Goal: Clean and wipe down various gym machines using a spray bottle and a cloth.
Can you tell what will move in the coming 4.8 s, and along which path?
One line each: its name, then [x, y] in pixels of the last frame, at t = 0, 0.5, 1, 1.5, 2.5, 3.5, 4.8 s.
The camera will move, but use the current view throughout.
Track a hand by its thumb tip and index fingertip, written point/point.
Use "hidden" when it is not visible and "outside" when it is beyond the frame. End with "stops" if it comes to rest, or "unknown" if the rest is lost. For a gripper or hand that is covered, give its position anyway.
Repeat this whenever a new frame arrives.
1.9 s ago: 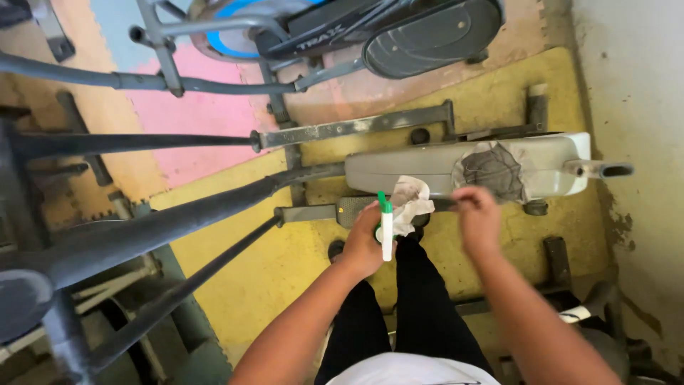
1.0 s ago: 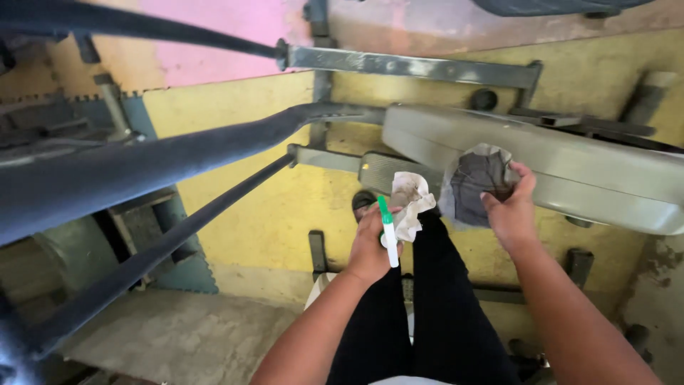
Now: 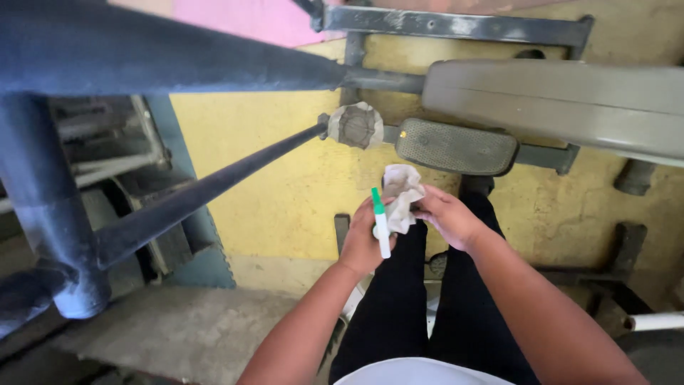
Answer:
green spray bottle with white trigger head: [381, 228] [457, 196] [514, 195] [515, 194] [478, 177] [418, 181] [434, 181]
white and purple round cloth: [402, 197] [497, 166] [633, 144] [662, 152] outside [509, 147] [487, 113]
left hand: [392, 235]/[389, 201] [462, 212]/[469, 174] [510, 211]/[525, 167] [506, 212]/[525, 166] [480, 197]/[479, 163] [422, 199]/[418, 167] [434, 201]/[438, 167]
right hand: [420, 197]/[407, 190] [504, 188]/[494, 169] [579, 187]/[599, 155] [615, 175]/[654, 150] [657, 133]/[675, 119] [512, 179]/[484, 166] [472, 145]/[469, 123]

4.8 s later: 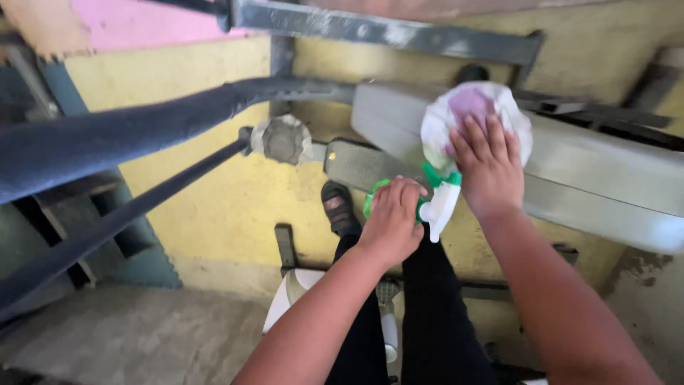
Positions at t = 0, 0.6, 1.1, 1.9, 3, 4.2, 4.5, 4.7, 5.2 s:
green spray bottle with white trigger head: [417, 205] [468, 243] [463, 249] [308, 235] outside outside outside outside outside
white and purple round cloth: [476, 123] [608, 245] [612, 221] [387, 159] outside outside outside outside outside
left hand: [416, 225]/[421, 191] [449, 258]/[480, 231] [445, 265]/[472, 236] [319, 285]/[289, 206] outside outside outside outside outside
right hand: [458, 158]/[455, 134] [598, 257]/[628, 249] [614, 225]/[632, 219] [424, 166]/[396, 164] outside outside outside outside outside

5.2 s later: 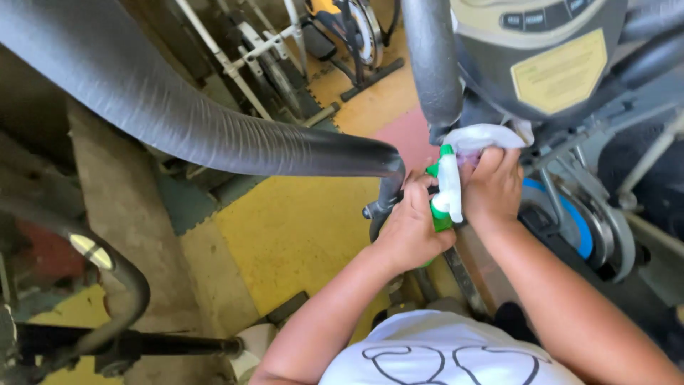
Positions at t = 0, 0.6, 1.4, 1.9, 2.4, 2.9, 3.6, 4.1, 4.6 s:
green spray bottle with white trigger head: [442, 209] [444, 203] [382, 224] [355, 224] [353, 209] [354, 187] [369, 188] [399, 202] [423, 212]
white and purple round cloth: [481, 142] [452, 123] [396, 121] [376, 110] [394, 113] [365, 136] [367, 124] [482, 82] outside
left hand: [449, 236]/[434, 182] [472, 215]/[425, 167] [398, 232]/[338, 168] [375, 240]/[327, 173] [374, 230]/[332, 163] [377, 204]/[326, 150] [383, 207]/[335, 146] [415, 224]/[369, 153] [445, 215]/[390, 139]
right hand: [462, 163]/[485, 151] [441, 148]/[459, 135] [396, 154]/[382, 142] [391, 131]/[380, 125] [404, 112]/[399, 102] [376, 121]/[378, 135] [366, 128]/[367, 125] [492, 80]/[487, 63] outside

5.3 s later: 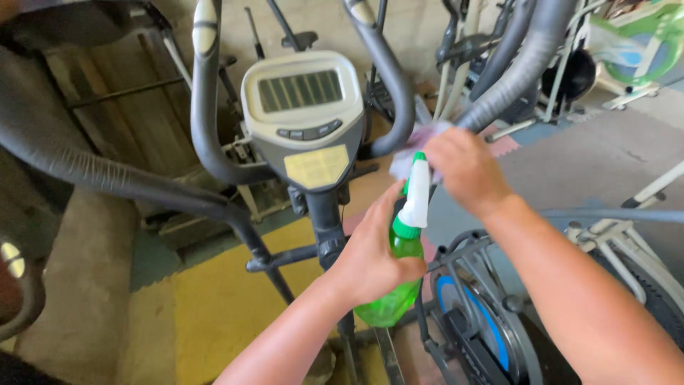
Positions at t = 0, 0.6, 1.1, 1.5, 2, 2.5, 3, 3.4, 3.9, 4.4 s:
green spray bottle with white trigger head: [401, 248] [403, 241] [413, 251] [422, 258] [450, 244] [405, 250] [374, 276] [371, 280] [374, 299] [363, 310]
white and purple round cloth: [424, 148] outside [469, 100] [511, 106] [511, 23] [477, 94] [451, 148] [409, 194] [397, 218] [372, 218]
left hand: [422, 264]/[405, 177] [437, 247]/[400, 167] [446, 261]/[417, 172] [455, 272]/[429, 174] [482, 264]/[452, 183] [435, 256]/[405, 182] [396, 281]/[371, 226] [388, 276]/[358, 233] [391, 302]/[366, 255] [378, 308]/[353, 267]
right hand: [435, 163]/[428, 157] outside [456, 119]/[471, 90] [497, 129]/[520, 93] [530, 23]/outside unknown

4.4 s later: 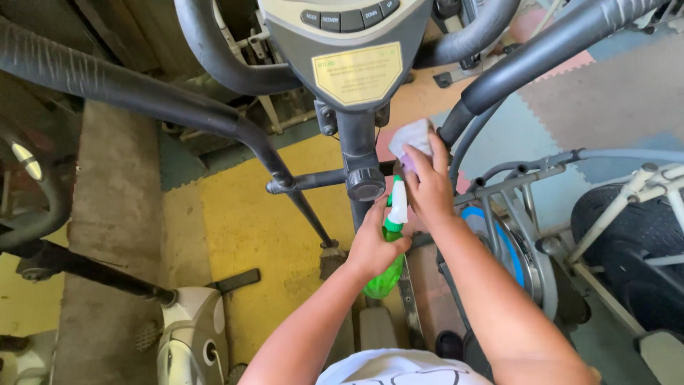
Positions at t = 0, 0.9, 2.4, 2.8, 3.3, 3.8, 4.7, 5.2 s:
green spray bottle with white trigger head: [390, 241] [395, 251] [393, 249] [407, 237] [366, 246] [351, 249] [357, 243] [357, 238]
white and purple round cloth: [413, 142] [438, 183] [437, 186] [561, 33] [413, 167] [375, 172] [386, 82] [368, 86]
left hand: [407, 241]/[384, 195] [411, 256]/[392, 210] [413, 254]/[395, 201] [428, 242]/[409, 183] [389, 248]/[365, 191] [371, 246]/[340, 190] [383, 239]/[343, 171] [381, 238]/[342, 172]
right hand: [409, 172]/[405, 151] [445, 183]/[457, 157] [441, 192]/[447, 173] [559, 89]/[588, 32] [426, 165]/[422, 147] [374, 187]/[362, 178] [397, 116]/[379, 89] [366, 109]/[348, 91]

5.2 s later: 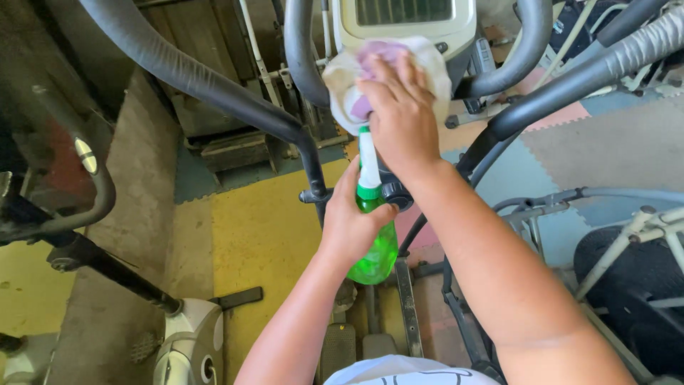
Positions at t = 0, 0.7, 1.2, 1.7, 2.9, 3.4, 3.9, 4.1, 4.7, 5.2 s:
green spray bottle with white trigger head: [372, 214] [374, 210] [377, 206] [385, 203] [385, 206] [380, 208] [381, 207] [382, 209] [377, 199] [381, 202]
white and purple round cloth: [385, 80] [416, 80] [447, 60] [443, 23] [431, 41] [346, 21] [421, 8] [448, 3] [384, 86] [486, 75]
left hand: [394, 212]/[359, 155] [398, 209]/[361, 148] [402, 205]/[362, 143] [410, 203]/[370, 139] [408, 204]/[367, 142] [405, 210]/[366, 145] [405, 209]/[367, 145] [406, 209]/[368, 145] [401, 197]/[358, 138] [405, 200]/[365, 139]
right hand: [383, 100]/[367, 84] [420, 114]/[407, 85] [449, 95]/[439, 64] [452, 36]/[458, 1] [414, 68]/[408, 37] [343, 38]/[348, 16] outside [449, 7]/outside [403, 107]/[382, 71] [496, 62]/[483, 55]

